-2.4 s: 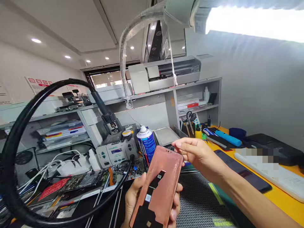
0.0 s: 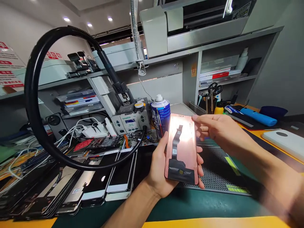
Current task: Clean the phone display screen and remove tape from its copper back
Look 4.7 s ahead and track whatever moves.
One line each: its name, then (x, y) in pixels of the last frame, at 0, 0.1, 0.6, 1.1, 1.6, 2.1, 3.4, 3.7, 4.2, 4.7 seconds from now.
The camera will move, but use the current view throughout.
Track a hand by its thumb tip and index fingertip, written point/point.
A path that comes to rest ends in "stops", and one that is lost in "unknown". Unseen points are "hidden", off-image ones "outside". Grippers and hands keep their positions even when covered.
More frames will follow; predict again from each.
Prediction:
phone display screen with copper back: (181, 149) (181, 149) (184, 150) (185, 150) (182, 146) (188, 139) (202, 164) (170, 139) (176, 139) (177, 145)
small white cleaning wipe: hidden hidden hidden hidden hidden hidden hidden (212, 133) (203, 133) (204, 131)
left hand: (166, 132)/(203, 150) (166, 132)/(204, 150) (166, 133)/(208, 153) (167, 135)/(207, 154) (171, 135)/(196, 147) (197, 149)/(189, 144) (171, 138)/(229, 160) (153, 126)/(190, 133) (165, 126)/(189, 130) (166, 130)/(191, 137)
right hand: (191, 117)/(194, 128) (191, 116)/(193, 127) (198, 112)/(199, 126) (201, 112)/(201, 124) (201, 109)/(194, 124) (198, 130)/(185, 113) (221, 124)/(180, 122) (202, 107)/(197, 109) (200, 126)/(201, 123) (197, 126)/(198, 124)

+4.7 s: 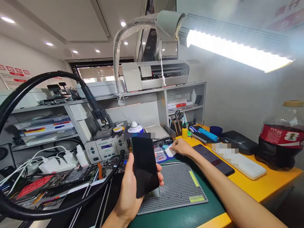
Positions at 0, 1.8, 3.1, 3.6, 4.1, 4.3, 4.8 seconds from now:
phone display screen with copper back: (145, 166) (145, 171) (153, 181) (152, 180) (147, 182) (148, 181) (144, 186)
small white cleaning wipe: (171, 151) outside (132, 172) (133, 179) (121, 202) (125, 173) (111, 212)
left hand: (137, 154)/(157, 157) (136, 158)/(155, 163) (142, 163)/(167, 174) (144, 162)/(166, 169) (141, 161)/(161, 163) (140, 161)/(162, 162) (137, 160)/(158, 164)
right hand: (169, 146)/(170, 144) (142, 209)/(144, 215) (151, 159)/(155, 158) (147, 168)/(153, 168) (140, 186)/(148, 164) (145, 160)/(149, 167) (134, 192)/(143, 162)

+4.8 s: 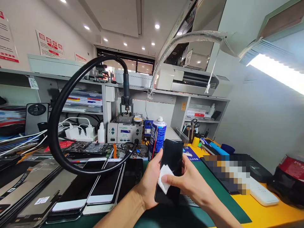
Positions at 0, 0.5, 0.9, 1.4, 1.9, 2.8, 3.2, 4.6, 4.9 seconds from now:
phone display screen with copper back: (170, 172) (170, 173) (174, 177) (173, 176) (174, 178) (175, 179) (173, 178) stops
small white cleaning wipe: (165, 178) (165, 160) (169, 152) (184, 146) (172, 146) (185, 152) (177, 176) (176, 178) (176, 189)
left hand: (166, 149)/(185, 159) (166, 151)/(186, 165) (166, 151)/(190, 166) (162, 149)/(189, 176) (168, 152)/(191, 167) (165, 151)/(191, 183) (166, 152)/(191, 174) (166, 151)/(190, 171) (166, 150)/(188, 165)
right hand: (163, 174)/(167, 154) (166, 158)/(170, 150) (168, 151)/(172, 155) (182, 143)/(180, 160) (175, 142)/(177, 151) (185, 147)/(181, 155) (176, 173)/(177, 173) (175, 174)/(176, 171) (177, 183)/(177, 175)

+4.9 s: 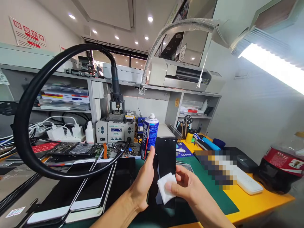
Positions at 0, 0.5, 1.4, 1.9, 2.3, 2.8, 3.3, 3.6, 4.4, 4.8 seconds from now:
phone display screen with copper back: (162, 175) (162, 176) (165, 178) (165, 177) (165, 177) (164, 177) (162, 172) (163, 163) (167, 165) (166, 167)
small white cleaning wipe: (167, 187) (185, 138) (178, 156) (179, 163) (179, 162) (180, 163) (174, 159) (174, 152) (177, 152) (177, 153)
left hand: (157, 148)/(180, 162) (153, 147)/(181, 174) (157, 150)/(182, 177) (160, 150)/(183, 170) (158, 150)/(184, 175) (159, 149)/(185, 173) (155, 148)/(178, 164) (154, 149)/(177, 163) (158, 149)/(180, 173) (156, 150)/(178, 174)
right hand: (167, 182)/(168, 173) (185, 136)/(184, 140) (177, 154)/(187, 161) (178, 158)/(178, 163) (179, 159)/(178, 162) (180, 159)/(180, 162) (173, 155)/(174, 155) (173, 150)/(174, 149) (177, 149)/(177, 150) (177, 149)/(177, 151)

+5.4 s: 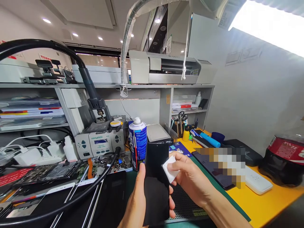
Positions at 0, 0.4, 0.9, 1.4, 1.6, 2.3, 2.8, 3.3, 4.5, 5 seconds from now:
phone display screen with copper back: (157, 184) (158, 184) (152, 181) (139, 186) (142, 187) (147, 177) (144, 176) (146, 179) (156, 208) (160, 207)
small white cleaning wipe: (170, 169) (171, 156) (186, 146) (181, 176) stops
small white brush: hidden hidden (173, 153) (173, 153) (167, 150) (177, 133) (162, 154) (168, 150) (171, 133) (170, 134)
left hand: (145, 165)/(173, 191) (147, 163)/(177, 189) (143, 161)/(171, 182) (135, 157)/(157, 164) (138, 158)/(161, 172) (154, 171)/(165, 174) (151, 170)/(162, 172) (152, 169)/(161, 172) (163, 187)/(164, 188) (164, 188)/(170, 191)
right hand: (168, 165)/(168, 163) (170, 151)/(168, 164) (179, 146)/(180, 150) (177, 154)/(179, 156) (167, 153)/(167, 149) (178, 140)/(182, 157) (169, 149)/(182, 160) (173, 147)/(186, 157) (175, 134)/(178, 147) (172, 139)/(172, 144)

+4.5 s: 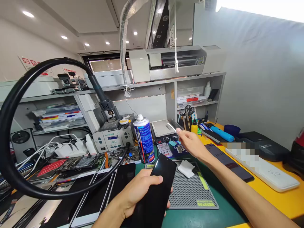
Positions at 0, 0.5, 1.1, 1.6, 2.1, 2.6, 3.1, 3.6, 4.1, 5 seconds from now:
phone display screen with copper back: (154, 193) (157, 192) (159, 192) (152, 195) (156, 197) (157, 199) (158, 206) stops
small white cleaning wipe: (186, 169) (186, 169) (186, 169) (186, 169) (186, 172) (179, 165) (172, 167) (167, 159) (167, 160) (164, 154)
small white brush: (172, 128) (173, 129) (168, 139) (170, 149) (171, 152) (171, 152) hidden hidden hidden hidden
left hand: (165, 177)/(167, 178) (165, 178)/(172, 181) (166, 179)/(174, 182) (162, 176)/(166, 176) (163, 176)/(162, 182) (157, 176)/(154, 178) (173, 167)/(171, 169) (166, 157)/(169, 157) (166, 159)/(164, 158) (164, 161)/(168, 155)
right hand: (177, 129)/(181, 142) (176, 134)/(177, 139) (174, 144)/(176, 143) (175, 151)/(175, 148) (181, 171)/(187, 167) (178, 159)/(181, 161) (173, 156)/(169, 159) (175, 157)/(169, 155) (168, 158)/(167, 162) (167, 157)/(159, 158)

